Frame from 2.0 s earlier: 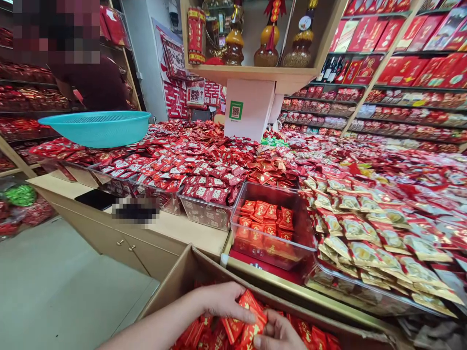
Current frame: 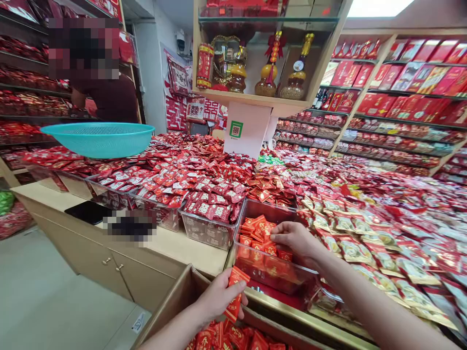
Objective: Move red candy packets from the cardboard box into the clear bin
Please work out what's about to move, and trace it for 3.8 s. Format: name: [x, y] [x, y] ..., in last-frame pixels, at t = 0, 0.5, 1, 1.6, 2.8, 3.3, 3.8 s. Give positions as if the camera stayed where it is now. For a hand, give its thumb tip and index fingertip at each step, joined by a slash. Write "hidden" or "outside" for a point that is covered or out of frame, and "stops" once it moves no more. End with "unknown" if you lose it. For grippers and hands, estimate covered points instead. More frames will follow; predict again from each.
red candy packet with gold lettering: [236, 292] [236, 293] [237, 291] [237, 293] [265, 313] [272, 237] [270, 242]
left hand: [249, 280]/[247, 281] [247, 282]/[247, 282] [248, 282]/[247, 282] [237, 268]/[247, 283] [255, 285]/[258, 275] [262, 238]/[271, 234] [268, 246]/[268, 231]
right hand: [272, 238]/[276, 237] [253, 247]/[254, 247] [253, 243]/[255, 245] [254, 219]/[246, 192] [279, 312]/[287, 314] [275, 240]/[276, 241] [267, 253]/[273, 255]

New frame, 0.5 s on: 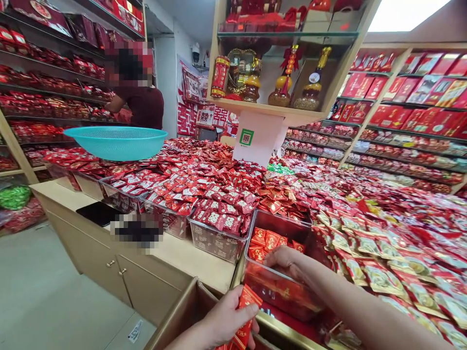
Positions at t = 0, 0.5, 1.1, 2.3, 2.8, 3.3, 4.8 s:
red candy packet with gold lettering: [245, 315] [246, 313] [245, 315] [282, 347] [283, 252] [280, 258] hidden
left hand: [258, 303]/[256, 302] [259, 303]/[257, 302] [246, 285]/[257, 304] [270, 311]/[272, 298] [272, 253]/[282, 248] [278, 262]/[278, 244] [282, 262]/[275, 239]
right hand: [262, 262]/[264, 263] [262, 257]/[265, 259] [273, 236]/[264, 205] [300, 348]/[307, 349] [287, 256]/[287, 258] [276, 269]/[283, 271] [290, 277]/[295, 283]

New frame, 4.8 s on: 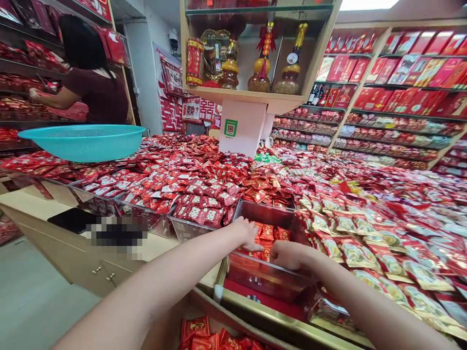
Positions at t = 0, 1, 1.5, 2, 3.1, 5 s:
left hand: [263, 251]/[257, 229] outside outside outside outside [267, 348]/[262, 348]
right hand: [270, 264]/[275, 270] outside unknown

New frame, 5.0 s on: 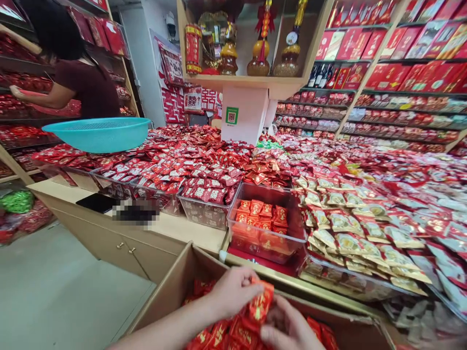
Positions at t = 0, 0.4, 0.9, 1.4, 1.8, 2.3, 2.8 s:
red candy packet with gold lettering: [260, 302] [258, 286] [288, 212] [271, 214] hidden hidden hidden
left hand: [260, 289]/[257, 291] [261, 277]/[259, 271] [241, 256]/[244, 254] [214, 243]/[218, 243] stops
right hand: [260, 325]/[255, 299] [260, 301]/[260, 297] [284, 226]/[288, 222] [261, 221]/[267, 225] [263, 228]/[268, 230] [258, 216]/[259, 213] [252, 215]/[252, 209]

